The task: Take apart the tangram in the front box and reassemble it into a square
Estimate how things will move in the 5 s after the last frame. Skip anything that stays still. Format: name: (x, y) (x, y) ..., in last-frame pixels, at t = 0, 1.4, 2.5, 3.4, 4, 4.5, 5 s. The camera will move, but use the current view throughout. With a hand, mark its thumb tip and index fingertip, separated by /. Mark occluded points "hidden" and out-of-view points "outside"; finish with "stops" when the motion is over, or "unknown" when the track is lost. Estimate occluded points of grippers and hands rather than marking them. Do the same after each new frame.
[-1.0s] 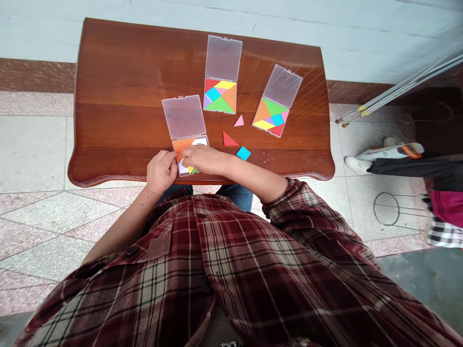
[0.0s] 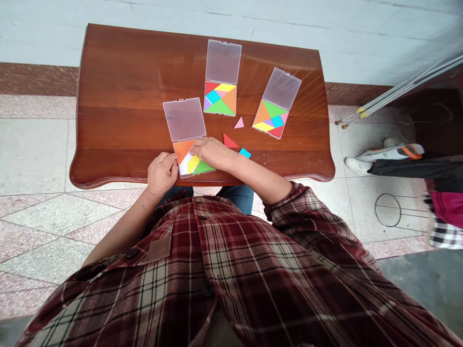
yellow parallelogram tangram piece: (193, 164) (186, 167) (253, 144) (255, 148) stops
large orange triangle tangram piece: (181, 149) (181, 149) (181, 149) (181, 149) (184, 143) (171, 142) (197, 159)
left hand: (174, 162)/(179, 159) (174, 162)/(179, 158) (172, 160)/(176, 157) (183, 163)/(177, 150) (179, 154)/(178, 147) (161, 149)/(169, 152) (192, 164)/(196, 165)
right hand: (194, 153)/(193, 158) (193, 167)/(190, 161) (253, 150)/(256, 146) (234, 155)/(234, 146) (219, 163)/(215, 160) (223, 159)/(220, 152) (201, 161)/(201, 161)

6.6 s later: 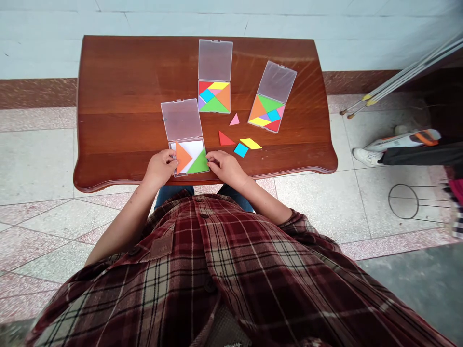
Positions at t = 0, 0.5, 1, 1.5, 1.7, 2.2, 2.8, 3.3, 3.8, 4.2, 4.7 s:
large orange triangle tangram piece: (182, 157) (184, 159) (185, 158) (189, 152) (191, 144) (189, 152) (190, 146) (187, 156) stops
left hand: (179, 162)/(179, 159) (180, 167)/(180, 153) (180, 167)/(180, 152) (181, 160)/(178, 154) (167, 160)/(165, 156) (175, 166)/(176, 160) stops
right hand: (209, 164)/(205, 161) (209, 165)/(203, 163) (208, 165)/(203, 164) (192, 151)/(194, 151) (196, 146)/(197, 145) (195, 147)/(193, 148) (195, 144)/(194, 141) (191, 149)/(189, 152) (193, 152)/(189, 153) (193, 150)/(190, 152) (196, 153)/(193, 154)

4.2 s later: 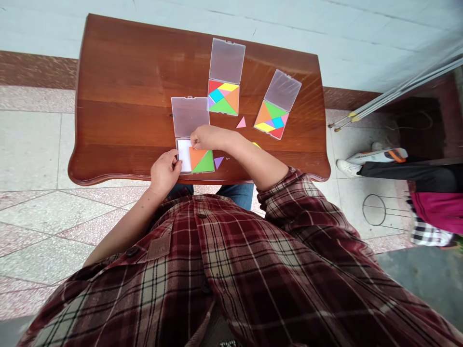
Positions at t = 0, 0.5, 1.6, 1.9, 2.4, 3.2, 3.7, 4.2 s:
left hand: (179, 163)/(180, 155) (179, 163)/(180, 156) (178, 163)/(180, 156) (177, 161)/(179, 157) (196, 164)/(195, 155) (207, 173)/(206, 151) (207, 175)/(206, 153) (171, 150)/(163, 138)
right hand: (198, 148)/(195, 150) (200, 152)/(197, 153) (198, 151)/(191, 151) (209, 135)/(204, 136) (258, 146)/(256, 147) (258, 147)/(256, 147) (231, 146)/(231, 139) (228, 142)/(229, 139)

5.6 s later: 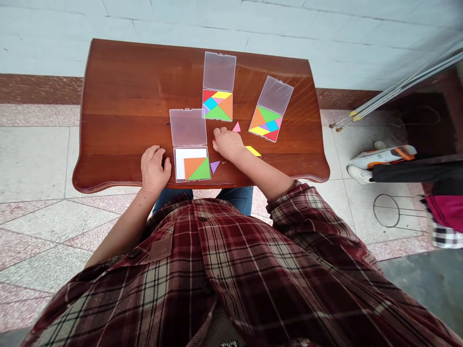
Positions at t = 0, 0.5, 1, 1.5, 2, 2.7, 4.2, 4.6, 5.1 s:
red triangle tangram piece: hidden (219, 131) (183, 152) (181, 156) (179, 156) stops
right hand: (215, 141)/(217, 137) (221, 134)/(217, 128) (186, 148)/(180, 151) (185, 148)/(177, 150) (185, 154)/(183, 155) (199, 141)/(193, 143) unknown

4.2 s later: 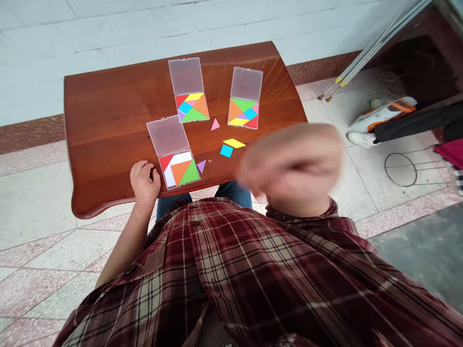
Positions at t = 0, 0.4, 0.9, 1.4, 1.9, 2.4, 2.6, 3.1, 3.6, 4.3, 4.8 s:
yellow parallelogram tangram piece: (234, 144) (233, 142) (234, 145) (188, 168) (173, 180) stops

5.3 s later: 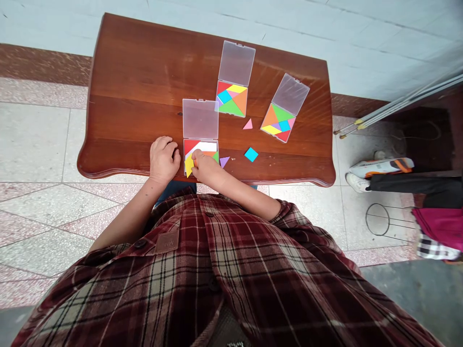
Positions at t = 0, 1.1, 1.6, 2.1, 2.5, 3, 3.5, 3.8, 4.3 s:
blue square tangram piece: (251, 154) (251, 154) (251, 154) (251, 154) (251, 154) (251, 154) (249, 151) (248, 153) (217, 146)
right hand: (197, 168)/(191, 160) (193, 170)/(187, 164) (193, 166)/(191, 153) (197, 160)/(192, 153) (213, 164)/(209, 156) (211, 162)/(208, 153) (243, 154)/(242, 145) (247, 161)/(249, 153) (220, 153)/(216, 144)

